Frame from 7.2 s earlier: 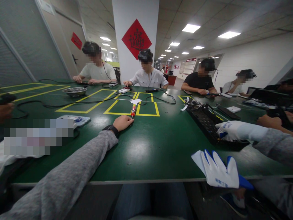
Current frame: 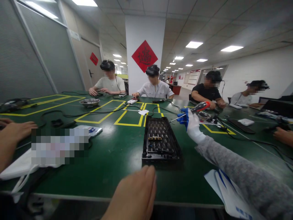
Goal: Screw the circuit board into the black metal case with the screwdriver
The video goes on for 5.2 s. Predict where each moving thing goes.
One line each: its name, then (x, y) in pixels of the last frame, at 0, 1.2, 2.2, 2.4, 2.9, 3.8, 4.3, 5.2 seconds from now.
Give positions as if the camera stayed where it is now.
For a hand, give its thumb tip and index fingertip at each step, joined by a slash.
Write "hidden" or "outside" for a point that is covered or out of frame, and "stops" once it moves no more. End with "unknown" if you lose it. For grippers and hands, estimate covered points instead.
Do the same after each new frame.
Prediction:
red-handled screwdriver: (192, 111) hidden (174, 129) stops
small circuit board: (155, 139) (155, 139) (155, 139) (155, 139) (155, 138) (157, 134) (157, 132) (157, 127)
left hand: (153, 189)/(155, 185) (147, 128)/(149, 122) (146, 128)/(149, 123) (146, 128)/(148, 123) (146, 128)/(149, 124) (155, 136)/(155, 133) (153, 133)/(155, 129) (148, 128)/(152, 128)

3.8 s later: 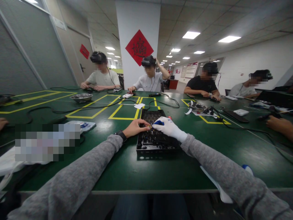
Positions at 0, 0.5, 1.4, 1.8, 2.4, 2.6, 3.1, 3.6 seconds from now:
small circuit board: (152, 126) (152, 125) (152, 120) (150, 119) (152, 123) (150, 123) (151, 125) (145, 140)
left hand: (150, 129)/(150, 126) (148, 125)/(150, 122) (144, 121)/(148, 121) (140, 122)/(144, 121) (149, 126)/(149, 121) (149, 127)/(149, 122) (141, 120)/(143, 111) (140, 123)/(144, 115)
right hand: (154, 126)/(155, 126) (155, 129)/(155, 119) (157, 124)/(156, 113) (154, 124)/(155, 113) (155, 128)/(154, 115) (155, 125)/(154, 120) (155, 125)/(154, 125) (150, 138)/(149, 136)

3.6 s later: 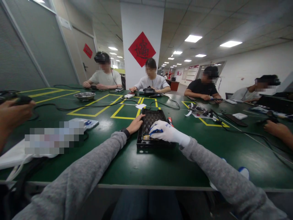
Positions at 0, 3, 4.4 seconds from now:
left hand: (142, 122)/(146, 115) (151, 115)/(147, 120) (144, 121)/(147, 118)
right hand: (152, 136)/(151, 134) (154, 130)/(148, 126) (153, 143)/(151, 141)

